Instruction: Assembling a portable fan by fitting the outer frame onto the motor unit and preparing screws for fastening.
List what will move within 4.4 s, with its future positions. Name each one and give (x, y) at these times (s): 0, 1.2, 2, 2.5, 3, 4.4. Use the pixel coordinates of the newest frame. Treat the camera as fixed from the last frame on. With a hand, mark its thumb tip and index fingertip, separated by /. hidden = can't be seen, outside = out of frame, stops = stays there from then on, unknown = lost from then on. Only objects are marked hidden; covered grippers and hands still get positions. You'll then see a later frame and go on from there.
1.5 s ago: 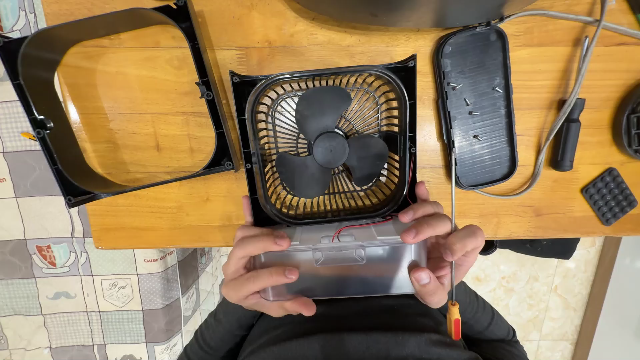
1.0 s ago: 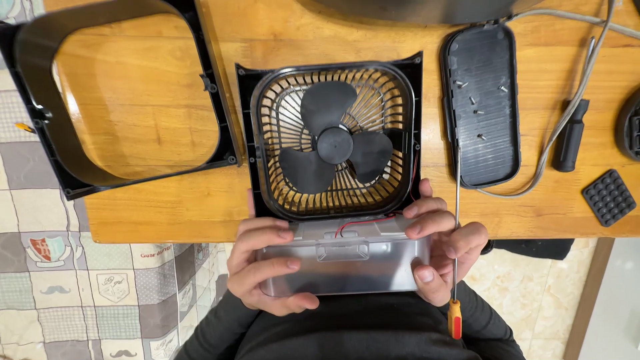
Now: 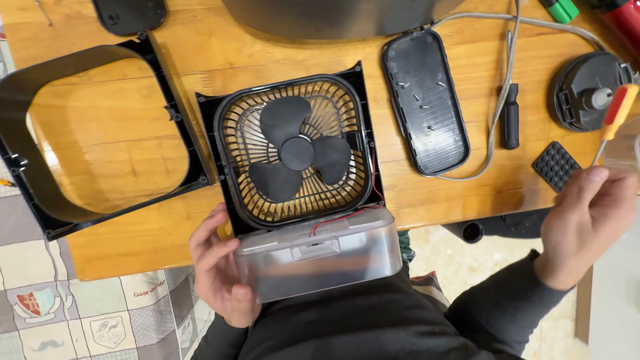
fan motor unit with clear tank: (300, 182) (304, 182) (303, 182) (300, 185) (299, 184) (317, 195)
screwdriver with red and yellow handle: (600, 152) (543, 112) (543, 106) (541, 119) stops
left hand: (240, 287)/(238, 243) (241, 287)/(246, 245) (242, 287)/(247, 246) (239, 280)/(217, 238) (239, 264)/(216, 211) (267, 278)/(229, 224)
right hand: (607, 167)/(585, 189) (551, 123)/(547, 108) (551, 123)/(547, 115) (549, 129)/(555, 115) (402, 228)/(392, 168) (408, 252)/(412, 184)

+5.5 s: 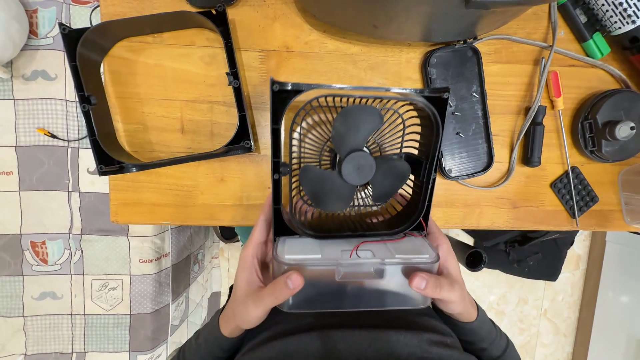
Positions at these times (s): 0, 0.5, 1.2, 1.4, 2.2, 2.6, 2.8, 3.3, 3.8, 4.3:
fan motor unit with clear tank: (355, 192) (345, 203) (344, 198) (347, 202) (352, 205) (351, 188) (351, 177) (346, 166) (342, 166) (339, 162)
left hand: (302, 271)/(271, 193) (308, 278)/(300, 222) (309, 278)/(300, 226) (311, 292)/(301, 225) (320, 284)/(309, 222) (310, 249)/(292, 180) (298, 226)/(267, 168) (298, 205)/(263, 155) (295, 203)/(265, 152) (276, 196)/(254, 162)
right hand: (411, 278)/(393, 211) (399, 287)/(389, 212) (400, 279)/(394, 213) (403, 289)/(398, 208) (399, 277)/(392, 220) (405, 256)/(409, 211) (401, 237)/(406, 198) (395, 215)/(410, 214) (394, 208)/(401, 206) (405, 211)/(404, 184)

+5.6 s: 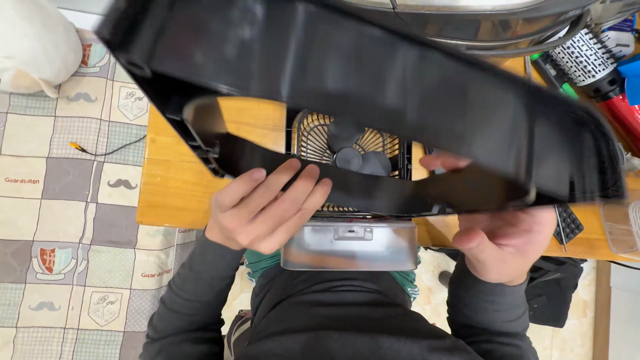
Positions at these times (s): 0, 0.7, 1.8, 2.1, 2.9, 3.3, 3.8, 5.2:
black square outer frame: (355, 130) (372, 154) (350, 143) (351, 144) (296, 184) (143, 232) (113, 207) (71, 169)
black oblong base plate: (250, 33) (250, 33) (250, 33) (250, 33) (250, 33) (250, 33) (250, 33) (240, 20)
left hand: (310, 192)/(324, 187) (215, 237)/(237, 129) (276, 223)/(271, 197) (280, 225)/(276, 201) (226, 193)/(204, 187) (170, 177)/(168, 168) (149, 167)/(132, 147) (157, 162)/(156, 139)
right hand: (461, 242)/(481, 167) (447, 196)/(470, 191) (443, 224)/(440, 169) (442, 213)/(436, 170) (366, 293)/(373, 291) (540, 189)/(548, 186) (530, 176)/(527, 179) (230, 34)/(247, 28)

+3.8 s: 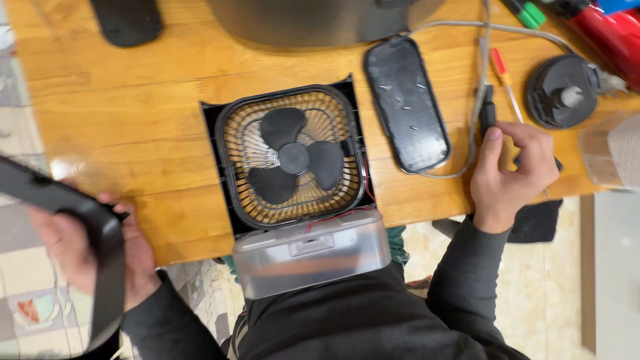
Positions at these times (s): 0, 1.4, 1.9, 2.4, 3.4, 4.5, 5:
black square outer frame: (55, 260) outside outside outside (38, 187) (46, 173) (49, 175)
black oblong base plate: (127, 19) outside outside (314, 18) (281, 52) (288, 65) (289, 69)
left hand: (64, 218)/(38, 197) (64, 215)/(57, 184) (94, 200)/(62, 167) (135, 48)/(129, 19) (185, 74)/(190, 67) (194, 83)/(197, 81) (197, 88)/(198, 85)
right hand: (502, 125)/(500, 129) (115, 24)/(135, 10) (238, 61)/outside (358, 13)/outside (337, 36)/(349, 18) (356, 55)/(366, 46) (354, 56)/(364, 48)

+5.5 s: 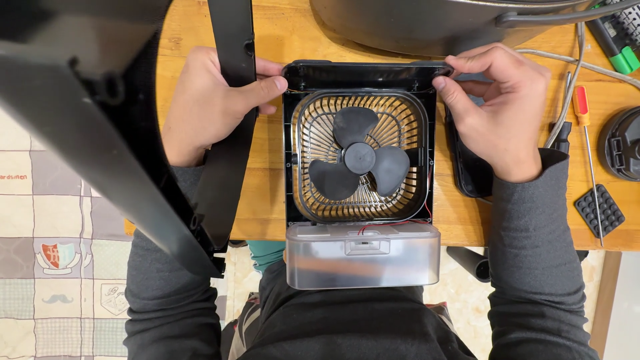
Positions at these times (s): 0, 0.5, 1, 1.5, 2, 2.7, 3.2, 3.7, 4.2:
black square outer frame: (140, 135) (145, 130) (144, 129) (133, 129) (132, 129) (137, 129) (143, 129) (153, 125) (161, 123)

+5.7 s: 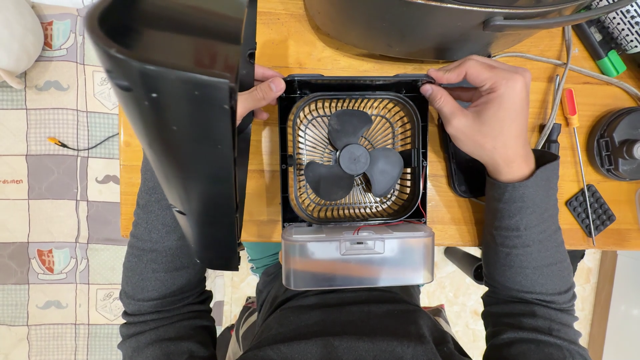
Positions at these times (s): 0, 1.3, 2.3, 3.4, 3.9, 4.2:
black square outer frame: (190, 125) (377, 75) (369, 158) (367, 154) (363, 157) (360, 159)
left hand: (279, 82)/(284, 83) (241, 69)/(255, 32) (287, 176)/(274, 174) (286, 178)/(277, 168) stops
right hand: (425, 84)/(430, 81) (492, 148)/(534, 60) (470, 162)/(472, 137) (459, 157)/(459, 112) (451, 158)/(452, 116) (447, 158)/(443, 118)

